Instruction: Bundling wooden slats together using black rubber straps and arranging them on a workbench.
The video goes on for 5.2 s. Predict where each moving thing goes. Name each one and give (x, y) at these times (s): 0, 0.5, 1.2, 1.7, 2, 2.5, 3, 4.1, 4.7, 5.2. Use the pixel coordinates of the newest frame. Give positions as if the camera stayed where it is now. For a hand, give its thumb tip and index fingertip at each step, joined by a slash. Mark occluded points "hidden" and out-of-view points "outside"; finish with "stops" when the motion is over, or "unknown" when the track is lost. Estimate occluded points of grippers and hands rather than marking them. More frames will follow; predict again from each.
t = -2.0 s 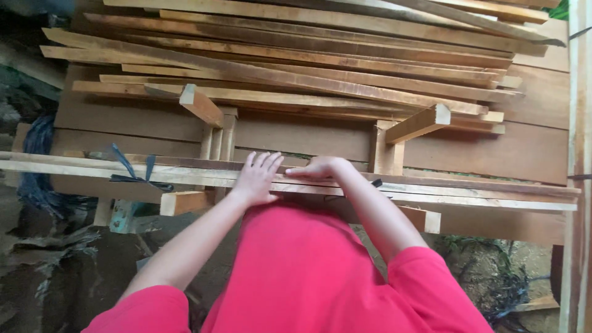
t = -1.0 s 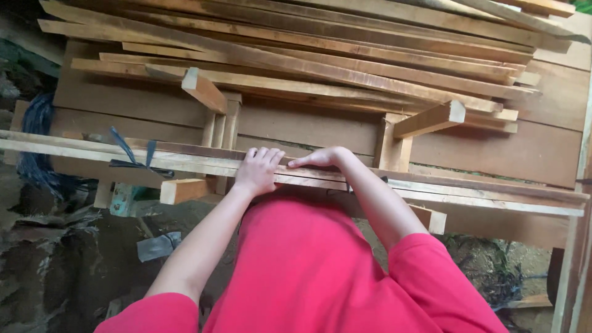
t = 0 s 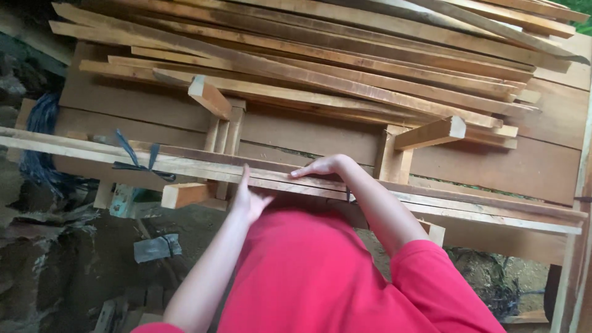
strapped bundle of wooden slats: (278, 178) (278, 154) (283, 150) (282, 147) (282, 147) (284, 148) (282, 157) (277, 177) (273, 179) (282, 146)
left hand: (245, 159)/(252, 182) (255, 151)/(266, 153) (261, 140)/(269, 151) (265, 140)/(269, 148) (265, 139)/(272, 146) (266, 140)/(274, 151) (259, 158)/(263, 170) (264, 179)/(272, 182) (262, 183)/(269, 186) (261, 143)/(273, 151)
right hand: (291, 176)/(303, 178) (300, 175)/(314, 138) (303, 163)/(314, 133) (301, 147)/(324, 145) (303, 143)/(320, 144) (305, 146)/(321, 144) (302, 172)/(320, 147) (305, 199)/(310, 168) (300, 180)/(306, 181) (312, 177)/(316, 130)

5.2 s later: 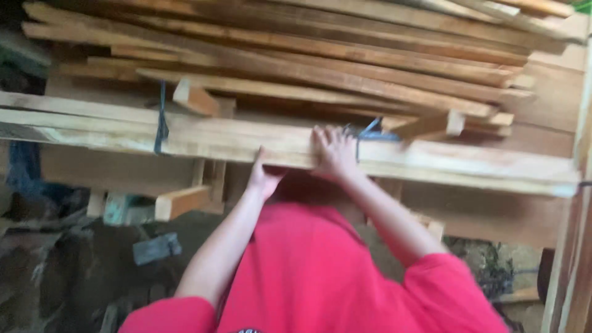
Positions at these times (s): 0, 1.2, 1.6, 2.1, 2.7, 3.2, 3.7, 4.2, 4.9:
strapped bundle of wooden slats: (281, 144) (283, 145) (284, 147) (284, 144) (281, 144) (278, 144) (281, 148) (281, 158) (442, 200)
left hand: (260, 142)/(272, 149) (233, 141)/(239, 154) (210, 139)/(223, 151) (210, 134)/(219, 147) (204, 130)/(226, 149) (202, 124)/(220, 145) (201, 138)/(214, 156) (168, 162)/(185, 160) (389, 155)/(387, 138)
right hand: (314, 175)/(316, 127) (339, 129)/(349, 123) (330, 150)/(346, 144) (328, 148)/(343, 143) (332, 151)/(340, 132) (330, 155)/(341, 148) (328, 159)/(339, 154) (375, 185)/(384, 150) (523, 293)/(523, 278)

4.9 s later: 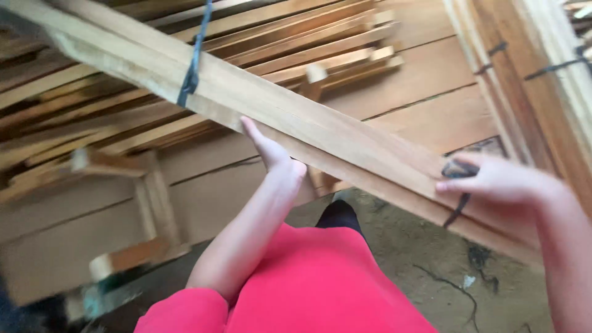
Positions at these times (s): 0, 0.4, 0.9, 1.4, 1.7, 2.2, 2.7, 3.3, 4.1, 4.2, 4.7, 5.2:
strapped bundle of wooden slats: (326, 141) (430, 120) (452, 98) (433, 76) (421, 73) (415, 79) (421, 74) (446, 71) (434, 68) (424, 73) (449, 61) (495, 47)
left hand: (241, 122)/(258, 112) (424, 54)/(416, 66) (487, 7)/(457, 34) outside/(429, 25) (439, 21)/(416, 27) (432, 48)/(418, 48) (412, 46)/(401, 46) (451, 83)/(451, 65) (446, 85)/(425, 66) (439, 90)/(407, 87) (459, 73)/(435, 64) (385, 12)/outside
right hand: (439, 188)/(445, 176) (500, 182)/(498, 174) (484, 149)/(482, 152) (463, 118)/(458, 129) (451, 113)/(455, 117) (457, 187)/(443, 187) (474, 204)/(435, 204) (463, 150)/(471, 150) (442, 146)/(460, 131) (439, 144)/(458, 132) (456, 140)/(478, 124) (438, 86)/(464, 56)

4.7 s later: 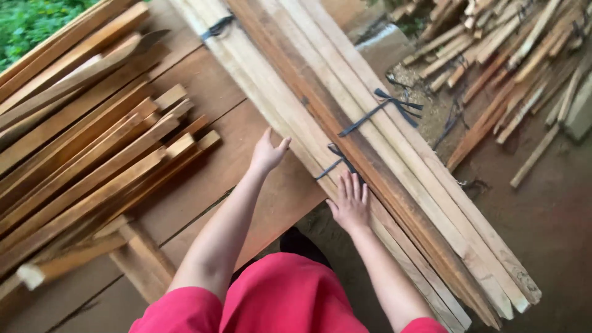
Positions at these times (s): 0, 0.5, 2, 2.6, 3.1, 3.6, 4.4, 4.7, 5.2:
strapped bundle of wooden slats: (289, 116) (317, 87) stops
brown wooden slat with green tip: (69, 211) (69, 211) (69, 211) (69, 211) (69, 211) (15, 303) (45, 298) outside outside
left hand: (291, 139)/(272, 130) (110, 214)/(80, 205) outside outside outside (29, 329)/outside (30, 325)/(18, 314) outside outside
right hand: (326, 201)/(340, 177) (228, 224)/(227, 196) (39, 255)/(50, 236) (40, 257)/(55, 236) (50, 248)/(50, 239) (64, 286)/(39, 258) (82, 271)/(66, 257) outside outside

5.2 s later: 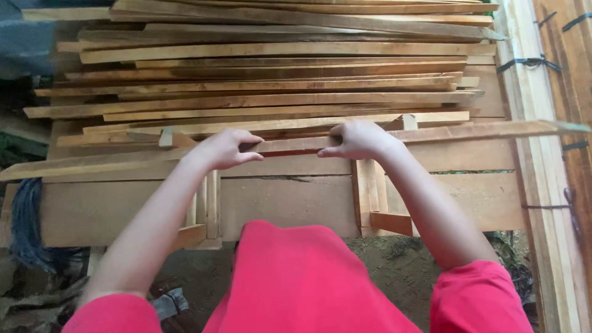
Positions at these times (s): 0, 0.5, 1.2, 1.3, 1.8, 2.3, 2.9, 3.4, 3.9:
brown wooden slat with green tip: (287, 145) (291, 145) (277, 155) (276, 154) (272, 177) (269, 208) (270, 215) (268, 208) (270, 210)
left hand: (260, 160)/(260, 143) (265, 160)/(268, 145) (268, 167)/(271, 155) (268, 167)/(267, 155) (270, 181)/(266, 174) (271, 213)/(266, 204) (269, 220)/(258, 213) (267, 214)/(258, 206) (268, 215)/(258, 208)
right hand: (321, 155)/(335, 146) (315, 158)/(322, 149) (316, 165)/(317, 156) (317, 165)/(318, 155) (307, 177)/(313, 175) (308, 209)/(313, 204) stops

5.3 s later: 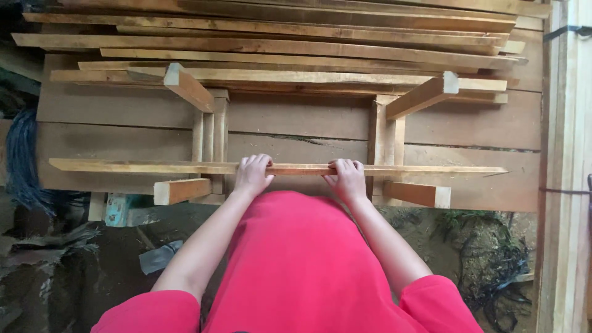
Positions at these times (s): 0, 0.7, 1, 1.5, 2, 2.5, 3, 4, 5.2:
pale tapered wooden slat: (313, 77) (313, 77) (313, 77) (313, 77) (313, 77) (313, 77) (313, 77) (313, 77) (317, 50)
left hand: (271, 178)/(270, 165) (271, 177)/(263, 170) (271, 176)/(264, 170) (272, 177)/(263, 172) (273, 176)/(263, 171) (273, 177)/(263, 171) (274, 178)/(264, 172) (270, 104)/(266, 89) (277, 66)/(276, 42)
right hand: (326, 179)/(330, 166) (317, 175)/(327, 170) (317, 180)/(326, 171) (315, 178)/(326, 171) (315, 177)/(326, 170) (315, 176)/(326, 170) (315, 177)/(326, 173) (335, 95)/(348, 79) (338, 62)/(345, 36)

